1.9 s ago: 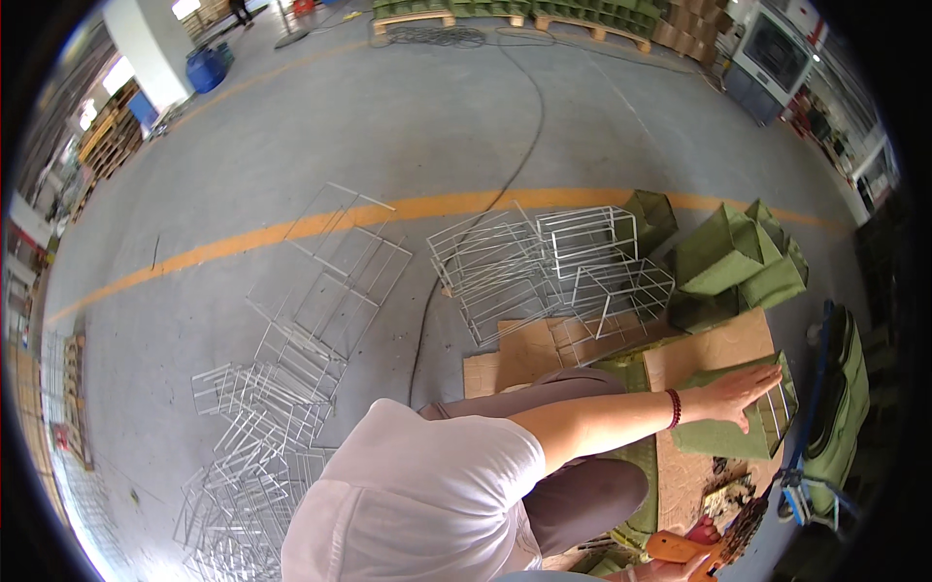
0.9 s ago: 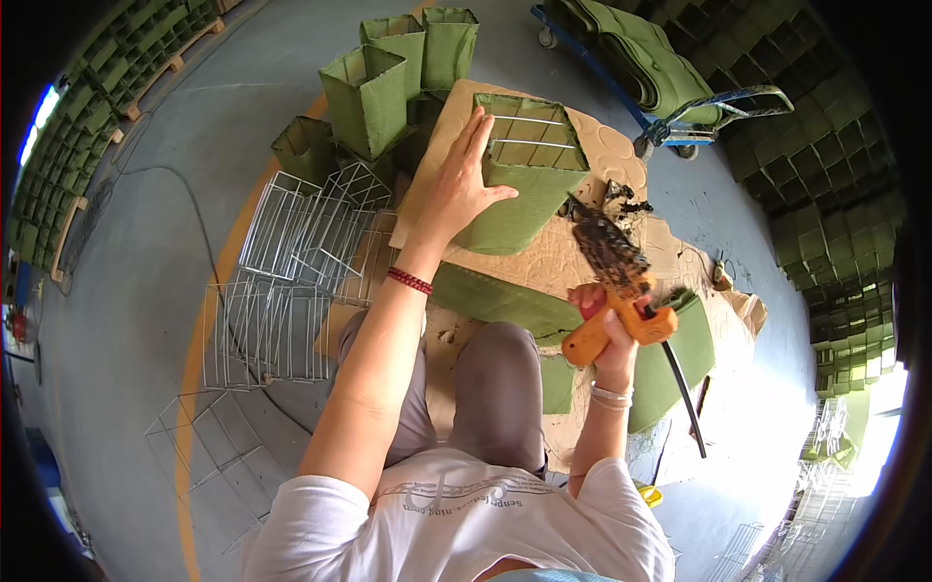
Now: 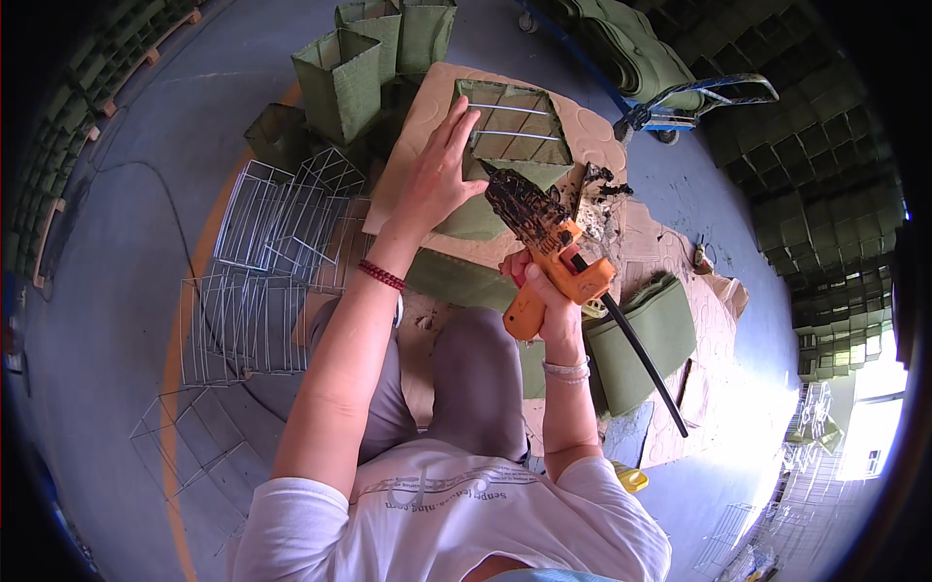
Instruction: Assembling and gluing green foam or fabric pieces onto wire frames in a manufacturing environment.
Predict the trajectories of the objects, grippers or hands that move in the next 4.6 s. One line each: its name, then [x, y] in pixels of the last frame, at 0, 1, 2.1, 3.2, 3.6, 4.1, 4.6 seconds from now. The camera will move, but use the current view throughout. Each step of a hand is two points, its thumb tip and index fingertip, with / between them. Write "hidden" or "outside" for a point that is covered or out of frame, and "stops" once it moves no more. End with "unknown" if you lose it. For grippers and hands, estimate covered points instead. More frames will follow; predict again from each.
orange hot glue gun: [556, 252] [557, 255] [559, 259] [581, 263] [593, 265] [605, 265] [604, 265]
right hand: [527, 267]/[517, 261] [525, 269]/[523, 260] [530, 269]/[527, 262] [556, 268]/[551, 265] [570, 268]/[567, 262] [584, 264]/[584, 258] [581, 266]/[582, 255]

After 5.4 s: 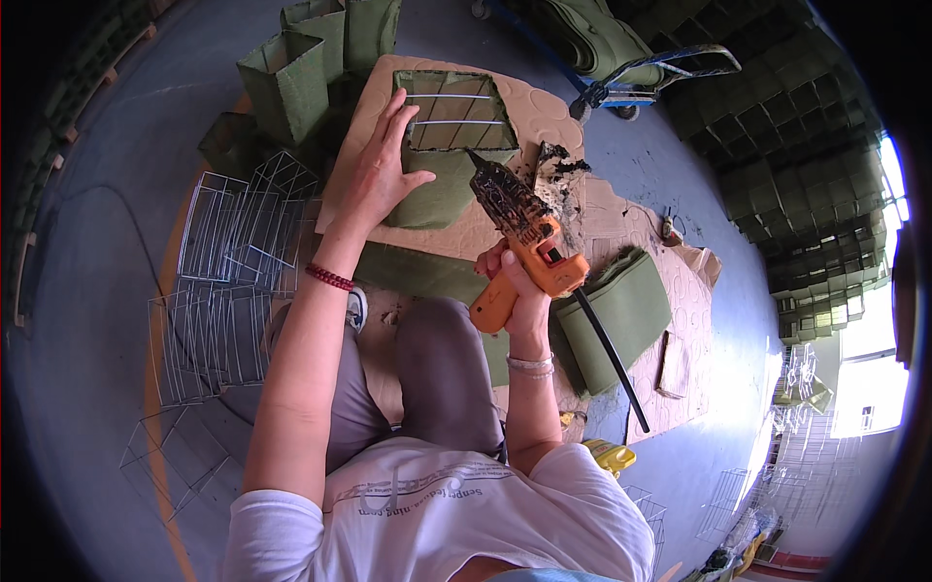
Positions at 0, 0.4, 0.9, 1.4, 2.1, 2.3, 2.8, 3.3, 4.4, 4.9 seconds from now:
orange hot glue gun: [530, 243] [528, 244] [519, 245] [519, 246] [531, 243] [518, 243] [500, 240] [546, 243] [557, 225] [552, 204]
right hand: [503, 254]/[500, 246] [501, 254]/[497, 248] [491, 258]/[487, 248] [489, 256]/[486, 249] [504, 252]/[499, 245] [490, 254]/[487, 247] [471, 253]/[469, 247] [518, 248]/[515, 241] [573, 220]/[562, 210] [548, 206]/[530, 211]

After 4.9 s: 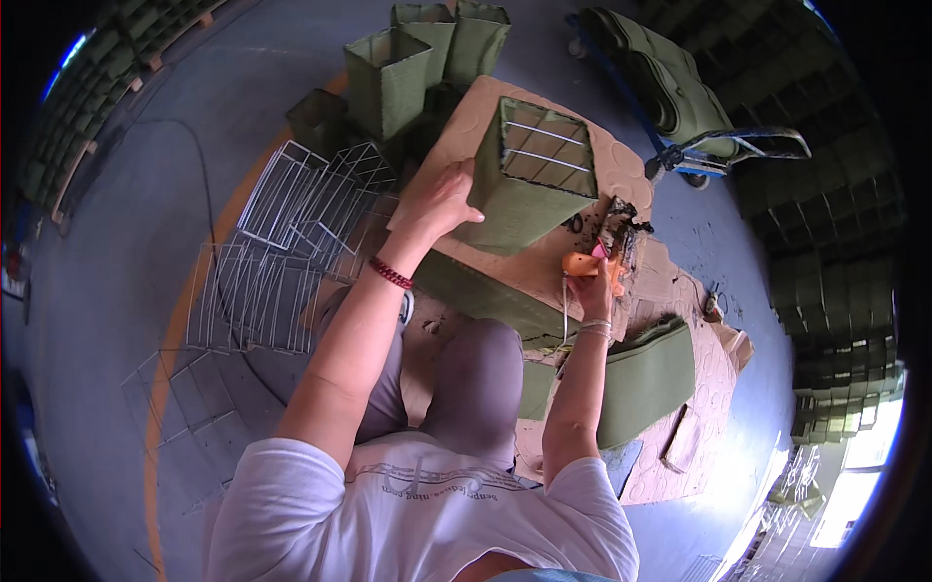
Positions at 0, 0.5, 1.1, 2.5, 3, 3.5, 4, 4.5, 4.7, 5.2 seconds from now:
orange hot glue gun: [607, 256] [580, 250] [588, 273] stops
thin square green fabric sheet: [536, 390] [536, 390] [536, 390] [536, 390] [536, 390] [534, 324] [593, 277] [581, 158] [565, 132] [536, 144]
left hand: [483, 210]/[474, 160] [418, 179]/[402, 182] [435, 264]/[428, 255] [500, 347]/[523, 332] [504, 363]/[506, 365] [507, 298]/[508, 292] [531, 252]/[544, 244] [502, 71]/[537, 65] [514, 78]/[528, 76] [498, 100]/[480, 69]
right hand: [603, 257]/[586, 259] [573, 272]/[569, 276] [530, 411]/[530, 410] [528, 373]/[520, 370] [528, 403]/[518, 394] [538, 405]/[526, 406] [625, 344]/[578, 314] [643, 187]/[665, 155] [623, 150]/[639, 130] [587, 141]/[583, 151]

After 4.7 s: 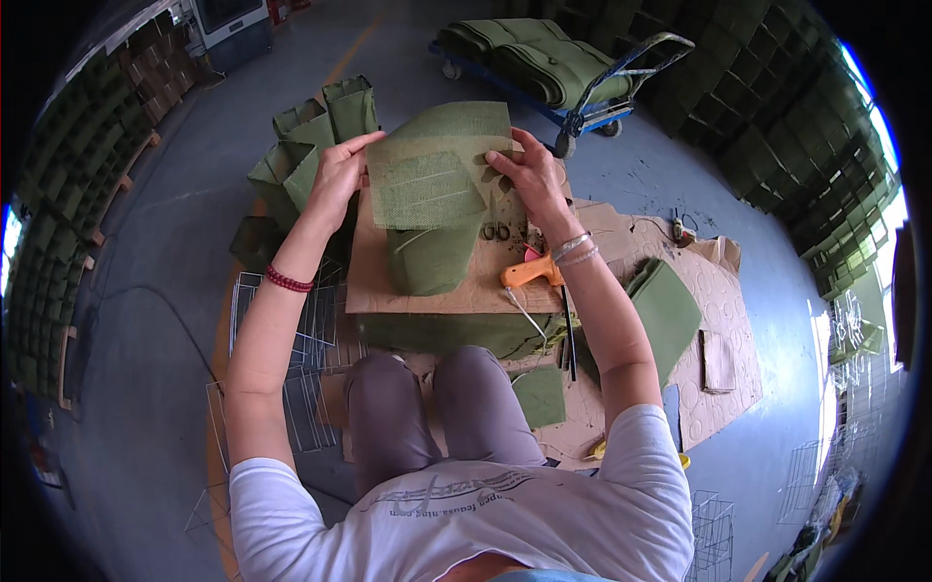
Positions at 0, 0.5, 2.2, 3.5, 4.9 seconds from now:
thin square green fabric sheet: [437, 167] [426, 187] [427, 198] stops
left hand: [374, 148]/[387, 138] [376, 169]/[355, 149] [376, 183]/[359, 169] [377, 183]/[357, 170] [373, 168]/[352, 160]
right hand: [490, 154]/[500, 127] [467, 160]/[470, 169] [473, 166]/[471, 182] [487, 173]/[481, 189] [479, 149]/[479, 153]

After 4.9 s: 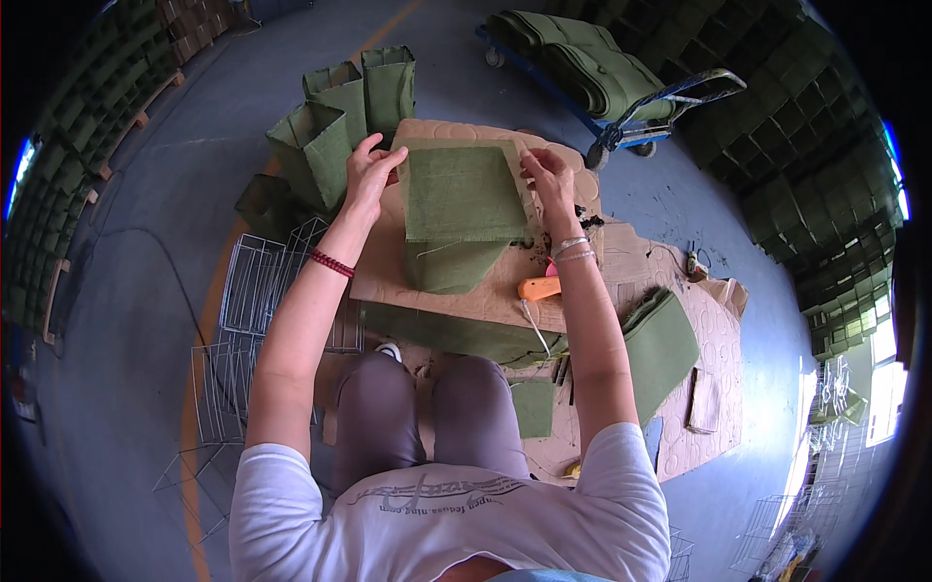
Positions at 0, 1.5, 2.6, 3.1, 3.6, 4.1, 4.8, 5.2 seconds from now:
thin square green fabric sheet: [462, 189] [458, 195] [447, 185] [448, 185] [459, 190] [459, 186] [452, 188] [480, 197]
left hand: [405, 149]/[383, 136] [412, 259]/[417, 244] [474, 245]/[471, 194] [483, 252]/[481, 196] [437, 229]/[432, 175] [458, 239]/[449, 184] [427, 148]/[414, 133] [427, 185]/[406, 168]
right hand: [524, 151]/[521, 155] [521, 248]/[515, 221] [451, 261]/[477, 197] [467, 261]/[497, 193] [439, 282]/[480, 192] [434, 276]/[474, 187] [485, 257]/[496, 238] [539, 200]/[528, 198]

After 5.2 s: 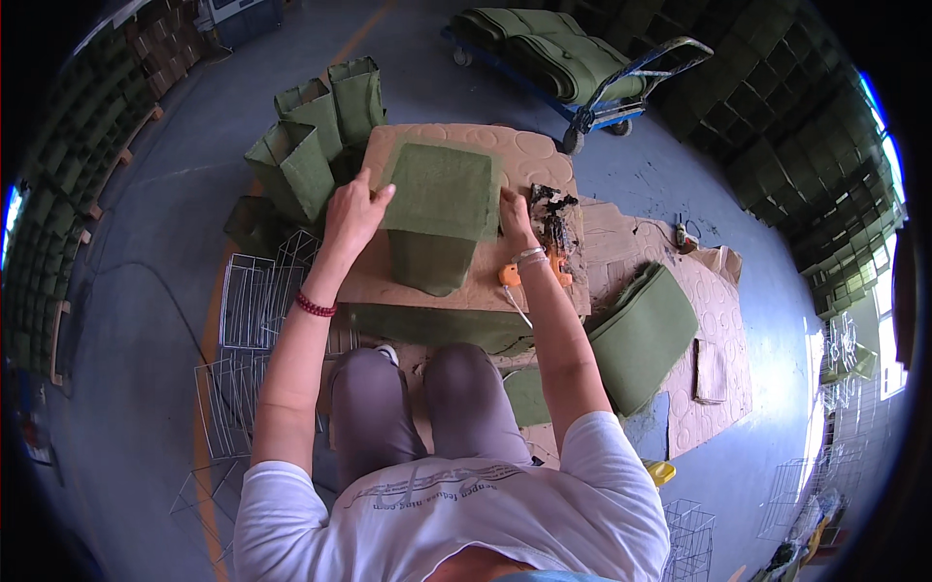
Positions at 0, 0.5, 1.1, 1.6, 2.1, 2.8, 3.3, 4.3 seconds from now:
orange hot glue gun: [553, 259] [553, 259] [553, 259] [553, 259] [536, 259] [546, 253] [552, 267] [540, 238]
left hand: [384, 184]/[364, 171] [411, 170]/[388, 147] [412, 154]/[396, 138] [439, 194]/[423, 152] [437, 214]/[420, 156] [458, 241]/[447, 177] unknown
right hand: [500, 185]/[491, 186] [441, 182]/[464, 150] unknown

